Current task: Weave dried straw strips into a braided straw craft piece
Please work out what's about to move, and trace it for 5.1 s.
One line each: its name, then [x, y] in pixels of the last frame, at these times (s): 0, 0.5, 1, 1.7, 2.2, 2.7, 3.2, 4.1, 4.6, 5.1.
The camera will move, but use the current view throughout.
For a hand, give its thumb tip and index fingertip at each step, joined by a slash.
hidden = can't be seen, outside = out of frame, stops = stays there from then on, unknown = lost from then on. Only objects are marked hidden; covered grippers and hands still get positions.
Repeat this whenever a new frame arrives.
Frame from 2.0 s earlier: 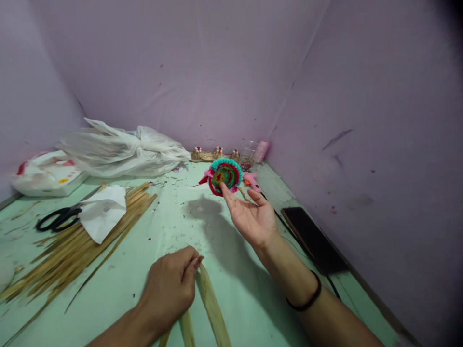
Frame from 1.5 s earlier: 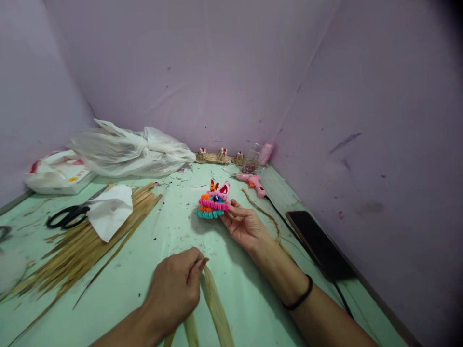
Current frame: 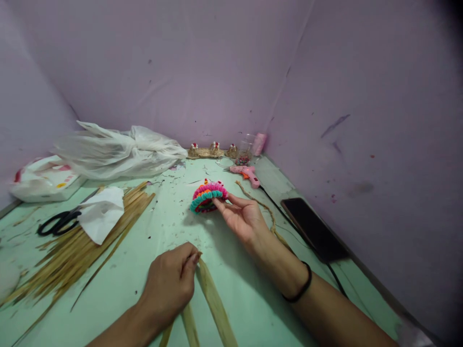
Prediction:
colorful pipe-cleaner lion head: [208, 197] [212, 198] [208, 199] hidden hidden [114, 175] stops
braided straw strips: [200, 266] [201, 266] [202, 265] hidden hidden [200, 252] [199, 259] [200, 229] [198, 241] [200, 239]
right hand: [226, 199]/[228, 189] [222, 201]/[226, 188] [218, 210]/[223, 185] unknown

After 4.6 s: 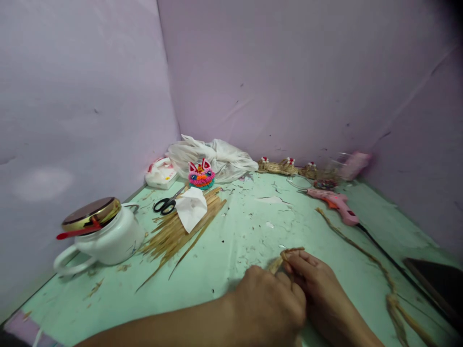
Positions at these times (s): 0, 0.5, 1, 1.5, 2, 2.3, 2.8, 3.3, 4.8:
braided straw strips: [277, 264] [282, 264] [280, 269] [284, 271] [281, 263] [275, 263] [278, 258] [281, 266] [280, 261]
left hand: [303, 311]/[296, 292] [281, 266]/[282, 277] [273, 272]/[272, 280] [276, 272]/[276, 278] [272, 266]/[276, 274] [273, 264]/[267, 263] [275, 260]/[275, 261] [279, 272]/[279, 274] [273, 269]/[277, 275]
right hand: [282, 253]/[291, 265] [275, 260]/[282, 273] [278, 269]/[283, 274] [283, 268]/[284, 275] [284, 264]/[287, 276] [277, 281]/[275, 292] [288, 267]/[287, 271] [280, 266]/[285, 281] [277, 257]/[284, 274]

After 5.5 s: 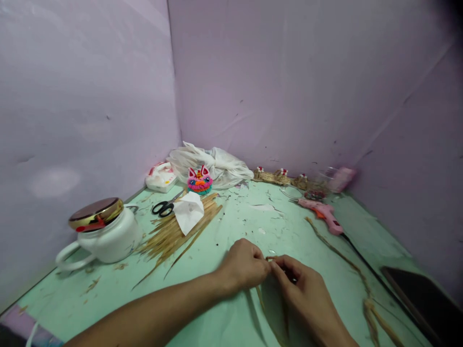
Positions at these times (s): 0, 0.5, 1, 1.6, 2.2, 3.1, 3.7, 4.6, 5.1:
braided straw strips: [269, 263] [263, 263] [265, 265] [270, 265] [273, 257] [270, 264] [271, 260] [270, 262] [285, 272]
left hand: [264, 267]/[262, 275] [261, 263]/[259, 261] [267, 266]/[266, 272] [271, 276]/[276, 284] [276, 280]/[272, 278] [267, 270]/[272, 277] [269, 259]/[267, 266] [266, 255]/[262, 263] [281, 271]/[279, 286]
right hand: [270, 265]/[268, 268] [261, 273]/[258, 280] [275, 258]/[272, 259] [270, 268]/[273, 279] [272, 258]/[276, 268] [269, 258]/[272, 272] [274, 259]/[276, 268] [280, 272]/[276, 273] [288, 247]/[292, 263]

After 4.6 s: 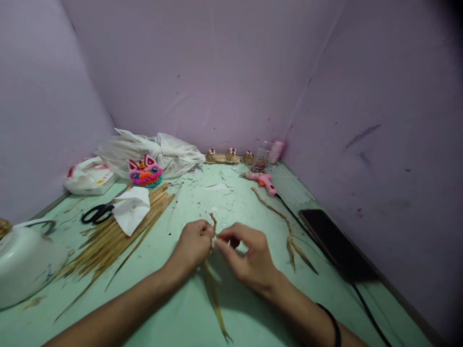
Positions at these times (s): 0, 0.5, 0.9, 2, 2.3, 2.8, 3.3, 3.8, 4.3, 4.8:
braided straw strips: [214, 237] [228, 241] [236, 240] [216, 236] [220, 236] [221, 235] [210, 244] [208, 246] [213, 241] [211, 242]
left hand: [214, 231]/[210, 240] [224, 241]/[224, 254] [228, 248]/[229, 265] [218, 234]/[217, 246] [220, 238]/[216, 251] [217, 242]/[215, 253] [216, 247]/[213, 255] [208, 251]/[205, 263] [211, 240]/[210, 250] [216, 235]/[205, 246]
right hand: [218, 243]/[218, 244] [229, 218]/[233, 231] [234, 223]/[238, 233] [215, 235]/[216, 241] [220, 237]/[224, 244] [223, 232]/[223, 240] [212, 242]/[213, 251] [212, 245]/[212, 253] [218, 244]/[217, 253] [211, 268]/[208, 260]

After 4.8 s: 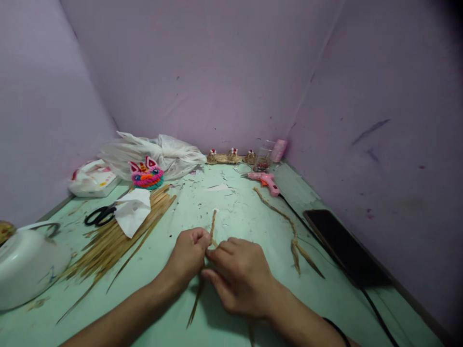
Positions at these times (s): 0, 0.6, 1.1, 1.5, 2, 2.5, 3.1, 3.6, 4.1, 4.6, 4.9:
braided straw strips: [211, 244] [217, 240] [219, 241] [213, 244] [213, 243] [209, 242] [217, 242] [218, 237] [215, 242] [214, 243] [211, 244]
left hand: [216, 237]/[205, 248] [217, 235]/[210, 251] [224, 269]/[227, 278] [215, 249]/[214, 257] [208, 249]/[205, 255] [206, 246]/[209, 249] [215, 248]/[211, 258] [219, 255]/[217, 265] [217, 242]/[219, 253] [214, 249]/[211, 254] [209, 246]/[209, 251]
right hand: [210, 271]/[208, 263] [220, 242]/[223, 248] [221, 239]/[225, 245] [212, 244]/[216, 254] [217, 243]/[219, 253] [208, 274]/[203, 278] [216, 243]/[218, 251] [218, 236]/[221, 245] [216, 236]/[219, 245] [218, 244]/[220, 252] [214, 266]/[210, 271]

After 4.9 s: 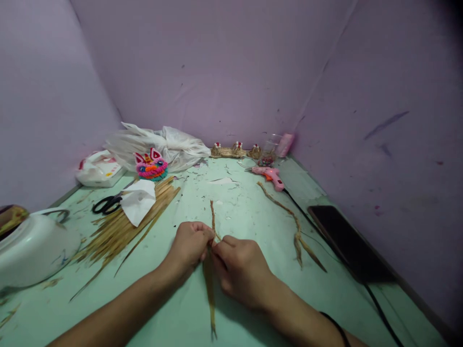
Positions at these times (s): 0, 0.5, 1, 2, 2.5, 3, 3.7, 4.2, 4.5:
braided straw strips: [214, 234] [221, 239] [235, 249] [220, 231] [221, 229] [213, 232] stops
left hand: [212, 236]/[212, 241] [220, 241]/[217, 247] [236, 260]/[219, 270] [222, 231]/[215, 241] [224, 255]/[227, 263] [219, 240]/[216, 248] [214, 237]/[211, 245] [214, 237]/[209, 245] [212, 237]/[208, 241]
right hand: [217, 255]/[213, 260] [228, 217]/[229, 212] [227, 232]/[226, 233] [221, 235]/[225, 239] [222, 228]/[224, 232] [211, 233]/[215, 241] [212, 240]/[211, 239] [217, 235]/[219, 240] [215, 250]/[213, 257]

